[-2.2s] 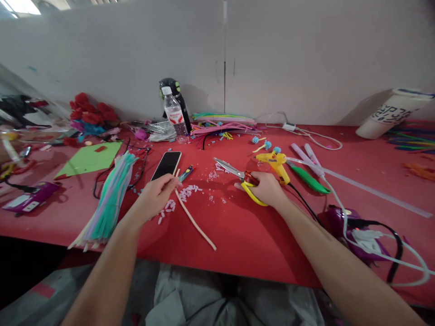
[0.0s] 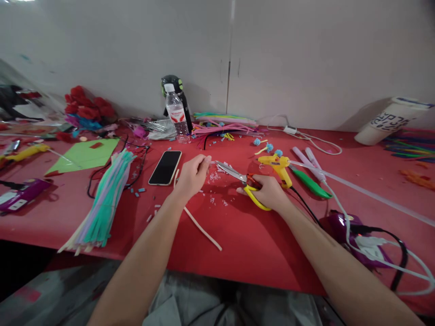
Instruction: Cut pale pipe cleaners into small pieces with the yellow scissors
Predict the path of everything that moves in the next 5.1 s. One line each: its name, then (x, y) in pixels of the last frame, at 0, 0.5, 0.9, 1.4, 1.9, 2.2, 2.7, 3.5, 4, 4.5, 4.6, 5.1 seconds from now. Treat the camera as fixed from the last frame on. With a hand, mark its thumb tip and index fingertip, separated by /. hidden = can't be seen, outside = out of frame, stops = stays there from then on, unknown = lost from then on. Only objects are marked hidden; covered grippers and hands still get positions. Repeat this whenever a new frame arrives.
yellow-handled scissors: (246, 181) (245, 181) (246, 179) (246, 180) (245, 180) (245, 180) (246, 182) (244, 183) (257, 175) (259, 191) (258, 190) (260, 193)
small pale pink pipe cleaner piece: (213, 162) (214, 162) hidden hidden hidden (205, 181) (207, 166) (212, 168) (220, 161) (222, 175) stops
left hand: (211, 158)/(207, 172) (213, 160)/(209, 172) (209, 169)/(205, 182) (205, 184)/(195, 195) (207, 180)/(200, 191) (205, 174)/(198, 188) (206, 163)/(200, 175) (210, 164)/(205, 177) (218, 158)/(213, 170) (218, 172)/(211, 182) stops
right hand: (240, 191)/(258, 190) (240, 190)/(258, 191) (240, 190)/(256, 190) (241, 190)/(256, 190) (240, 190)/(255, 190) (240, 191)/(255, 190) (240, 193)/(256, 191) (240, 193)/(260, 191) (250, 187)/(271, 190) (254, 199)/(273, 198) (255, 199)/(273, 198) (255, 202)/(272, 201)

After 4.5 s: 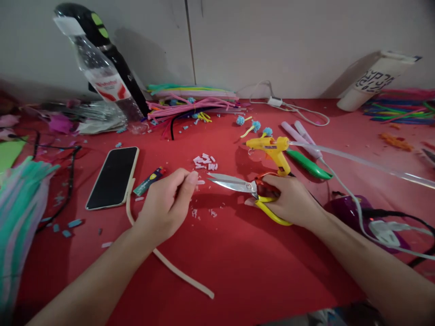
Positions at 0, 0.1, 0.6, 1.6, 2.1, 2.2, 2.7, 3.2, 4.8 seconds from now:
left hand: (193, 178)/(186, 195) (197, 181)/(190, 197) (195, 179)/(191, 194) (196, 181)/(192, 196) (196, 180)/(193, 196) (196, 181)/(192, 196) (196, 181)/(192, 198) (195, 181)/(193, 193) (194, 182)/(195, 192)

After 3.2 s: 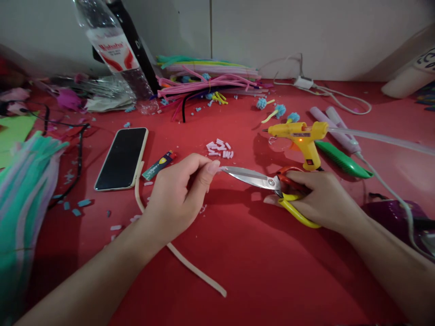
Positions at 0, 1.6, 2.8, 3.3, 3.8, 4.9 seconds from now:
left hand: (211, 167)/(209, 181) (210, 168)/(210, 180) (210, 165)/(205, 186) (211, 166)/(204, 190) (210, 166)/(201, 192) (212, 163)/(205, 195)

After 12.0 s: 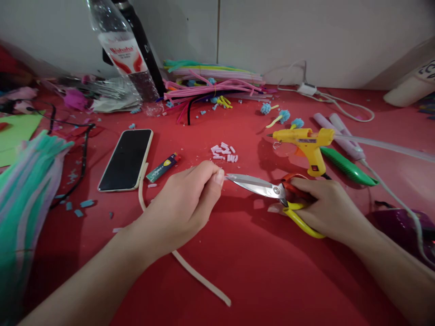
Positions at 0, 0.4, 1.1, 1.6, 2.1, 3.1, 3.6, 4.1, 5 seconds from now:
long cream pipe cleaner: (176, 254) (176, 254) (176, 254) (176, 254) (176, 254) (176, 254) (176, 254) (168, 268) (167, 269)
left hand: (219, 176)/(212, 194) (219, 176)/(212, 194) (220, 176)/(214, 197) (218, 175)/(209, 197) (220, 175)/(211, 198) (175, 191)/(157, 208) unknown

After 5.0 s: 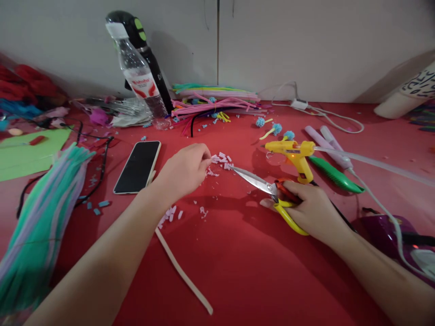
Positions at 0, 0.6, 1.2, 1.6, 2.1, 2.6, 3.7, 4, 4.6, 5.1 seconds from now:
small pale pink pipe cleaner piece: (213, 159) (226, 165) (226, 170) (229, 169) (232, 164) (231, 165) (216, 163) (218, 165) (219, 169) (220, 170)
left hand: (211, 162)/(208, 164) (222, 170)/(216, 168) (222, 173)/(203, 176) (223, 173)/(206, 174) (225, 172)/(225, 172) (226, 173)/(228, 179) (210, 164)/(207, 179) (211, 163)/(208, 181) (215, 168)/(210, 184) (215, 170)/(209, 184)
right hand: (266, 204)/(290, 205) (262, 206)/(285, 205) (261, 207)/(288, 207) (267, 204)/(292, 205) (269, 204)/(299, 211) (267, 205)/(299, 213) (263, 206)/(292, 207) (262, 208)/(291, 208) (260, 210)/(287, 208) (261, 210)/(286, 209)

